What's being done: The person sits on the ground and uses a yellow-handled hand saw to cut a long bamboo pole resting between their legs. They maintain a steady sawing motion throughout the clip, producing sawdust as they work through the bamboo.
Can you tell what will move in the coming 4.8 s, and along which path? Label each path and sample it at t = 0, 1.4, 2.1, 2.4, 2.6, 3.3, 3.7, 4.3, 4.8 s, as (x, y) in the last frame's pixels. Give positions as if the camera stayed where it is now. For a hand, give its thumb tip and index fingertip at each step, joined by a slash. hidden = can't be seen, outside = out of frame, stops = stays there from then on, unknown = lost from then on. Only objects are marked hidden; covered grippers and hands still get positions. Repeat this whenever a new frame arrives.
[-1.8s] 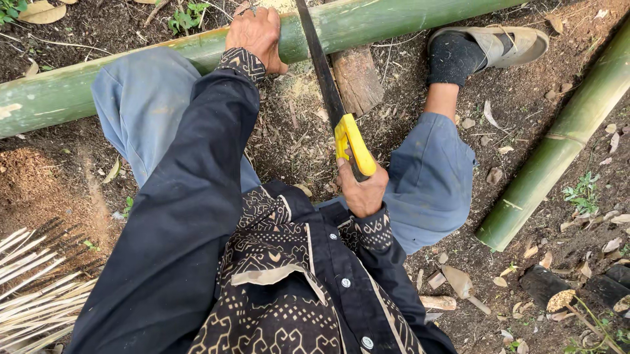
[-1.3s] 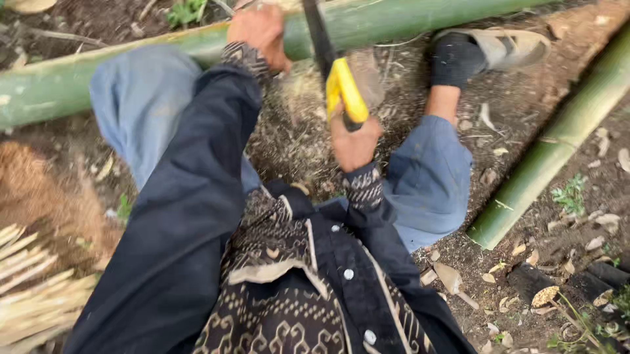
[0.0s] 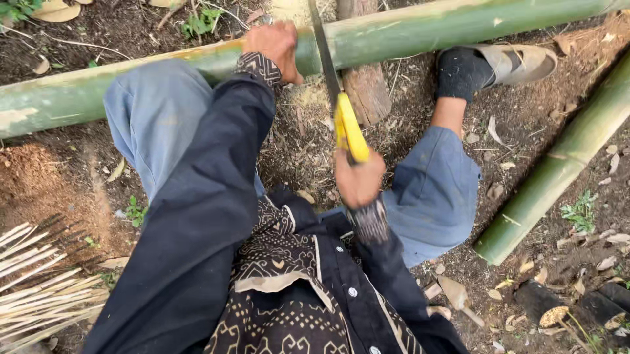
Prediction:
yellow-handled hand saw: (334, 84) (343, 85) (338, 74) (349, 103) (345, 75) (322, 2) (347, 130) (345, 132) (333, 41)
left hand: (300, 76)/(281, 32) (306, 75)/(287, 27) (304, 79)/(287, 36) (311, 88)/(289, 43) (311, 79)/(287, 41) (302, 72)/(287, 21) (308, 75)/(288, 30) (307, 80)/(284, 35) (311, 83)/(292, 39)
right hand: (342, 149)/(346, 154) (351, 147)/(352, 156) (349, 130)/(351, 134) (364, 164)/(363, 166) (355, 132)/(356, 138) (332, 66)/(335, 72) (357, 189)/(361, 190) (357, 205)/(359, 204) (341, 115)/(345, 124)

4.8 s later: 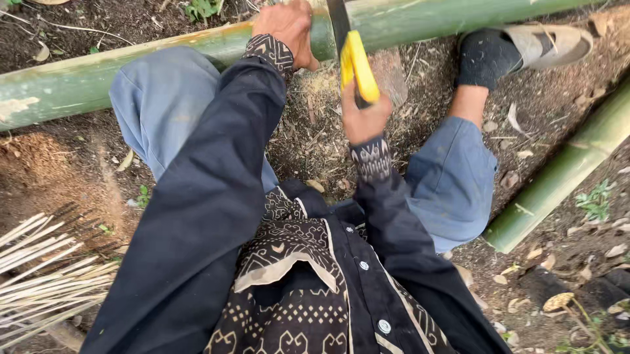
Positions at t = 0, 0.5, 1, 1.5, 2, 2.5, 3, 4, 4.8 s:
yellow-handled hand saw: (344, 28) (342, 29) (356, 122) (351, 102) (341, 28) (353, 57) (365, 115) (360, 62) (394, 150)
long green bamboo pole: (321, 31) (325, 37) (326, 30) (319, 26) (322, 30) (336, 43) (328, 26) (331, 28) (326, 24)
left hand: (320, 72)/(300, 24) (315, 69)/(300, 21) (316, 66)/(299, 23) (315, 62)/(295, 23) (316, 63)/(299, 11) (326, 73)/(312, 21) (321, 58)/(302, 16) (322, 59)/(307, 17) (326, 53)/(307, 14)
right hand: (351, 107)/(354, 116) (352, 105)/(352, 112) (366, 188)/(368, 185) (358, 167)/(364, 170) (348, 98)/(351, 101) (364, 117)/(365, 118) (373, 170)/(378, 162) (362, 137)/(367, 141) (393, 183)/(399, 180)

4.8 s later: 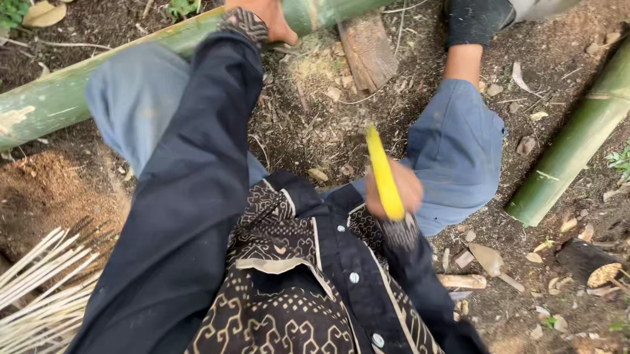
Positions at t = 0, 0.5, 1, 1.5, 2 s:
yellow-handled hand saw: (371, 128) (387, 124) (361, 91) (345, 89) (352, 98)
long green bamboo pole: (295, 14) (307, 38) stops
left hand: (300, 44)/(276, 7) (296, 60)/(271, 24) (303, 65)/(274, 25) (306, 63)/(279, 27) (307, 67)/(282, 27)
right hand: (374, 163)/(381, 159) (380, 187)/(384, 185) (365, 160)/(368, 156) (359, 155)/(361, 149) (371, 170)/(372, 170)

